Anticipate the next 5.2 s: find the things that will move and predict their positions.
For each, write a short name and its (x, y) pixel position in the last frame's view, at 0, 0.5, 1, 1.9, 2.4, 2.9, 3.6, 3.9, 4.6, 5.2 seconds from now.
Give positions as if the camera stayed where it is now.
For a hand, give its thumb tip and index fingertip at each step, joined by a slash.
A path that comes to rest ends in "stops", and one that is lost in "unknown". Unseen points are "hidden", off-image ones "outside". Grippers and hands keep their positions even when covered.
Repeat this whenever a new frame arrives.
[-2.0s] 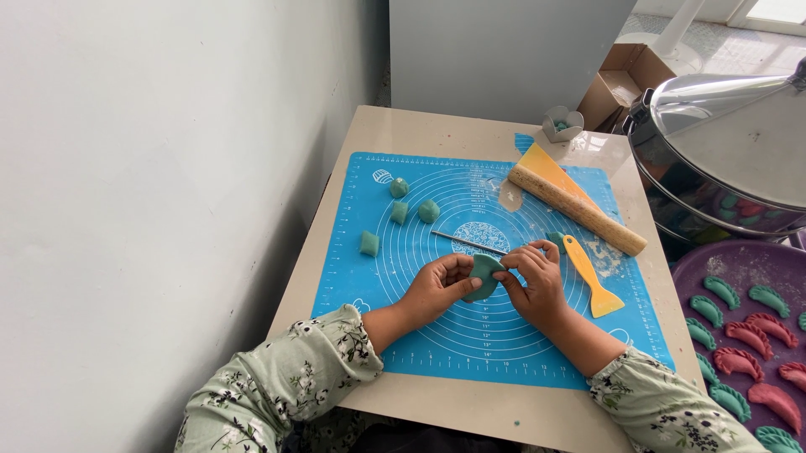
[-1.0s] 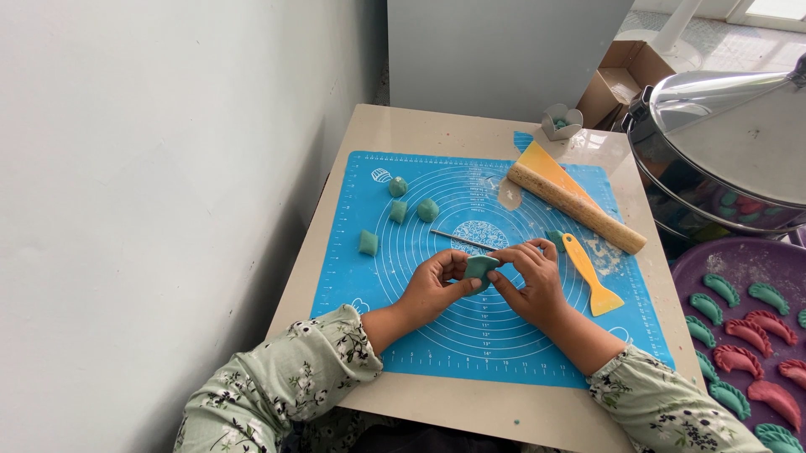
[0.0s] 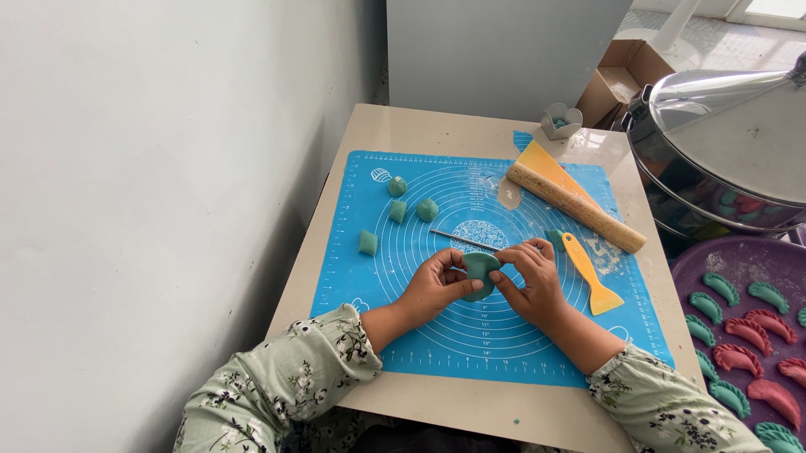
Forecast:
left hand: (482, 288)/(473, 268) (484, 288)/(480, 267) (482, 289)/(480, 267) (481, 288)/(480, 267) (478, 282)/(478, 265) (476, 277)/(476, 261) (477, 276)/(481, 260) (481, 281)/(485, 265) (469, 274)/(479, 266) (478, 281)/(480, 271)

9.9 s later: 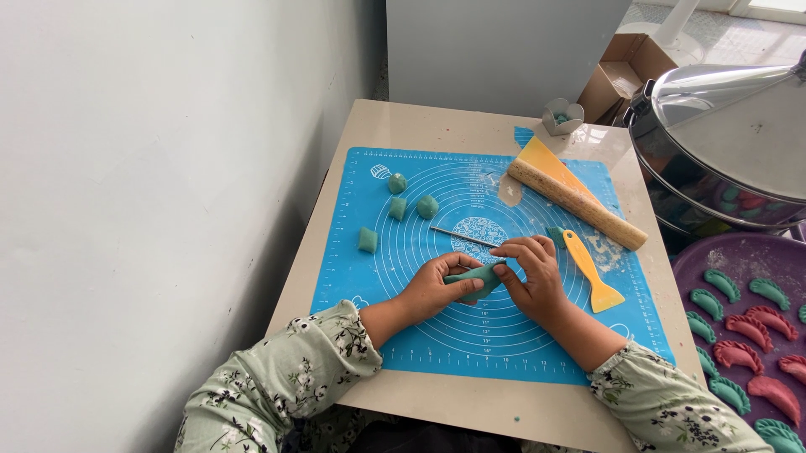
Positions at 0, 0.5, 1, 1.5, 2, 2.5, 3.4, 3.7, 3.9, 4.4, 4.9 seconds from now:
green dough dumpling: (479, 279) (480, 279) (479, 279) (476, 274) (475, 273) (478, 279) (475, 276) (472, 276) (463, 277) (414, 223) (474, 247)
left hand: (480, 283)/(481, 268) (480, 284)/(481, 268) (479, 283)/(480, 267) (474, 275)/(475, 261) (476, 276)/(476, 261) (481, 286)/(483, 267) (479, 278)/(480, 265) (475, 280)/(479, 262) (464, 277)/(471, 262) (423, 225)/(430, 214) (479, 250)/(482, 235)
right hand: (499, 263)/(493, 253) (499, 263)/(494, 257) (496, 262)/(492, 262) (506, 254)/(494, 248) (498, 260)/(492, 253) (496, 263)/(492, 261) (493, 259)/(491, 256) (491, 259)/(487, 250) (477, 256)/(475, 253) (433, 212)/(430, 210) (490, 225)/(488, 227)

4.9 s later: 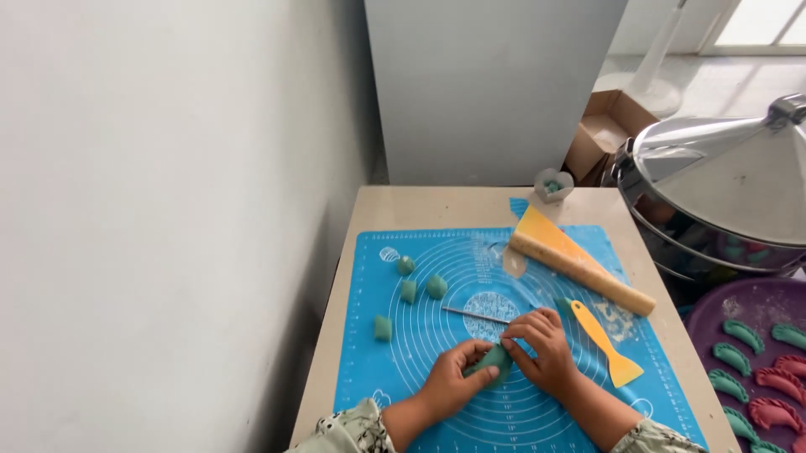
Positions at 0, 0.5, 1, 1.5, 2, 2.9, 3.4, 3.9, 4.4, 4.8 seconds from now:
right hand: (505, 340)/(503, 339) (512, 364)/(507, 346) (504, 352)/(499, 345) (509, 347)/(502, 340) (513, 344)/(503, 344) (505, 348)/(496, 346) stops

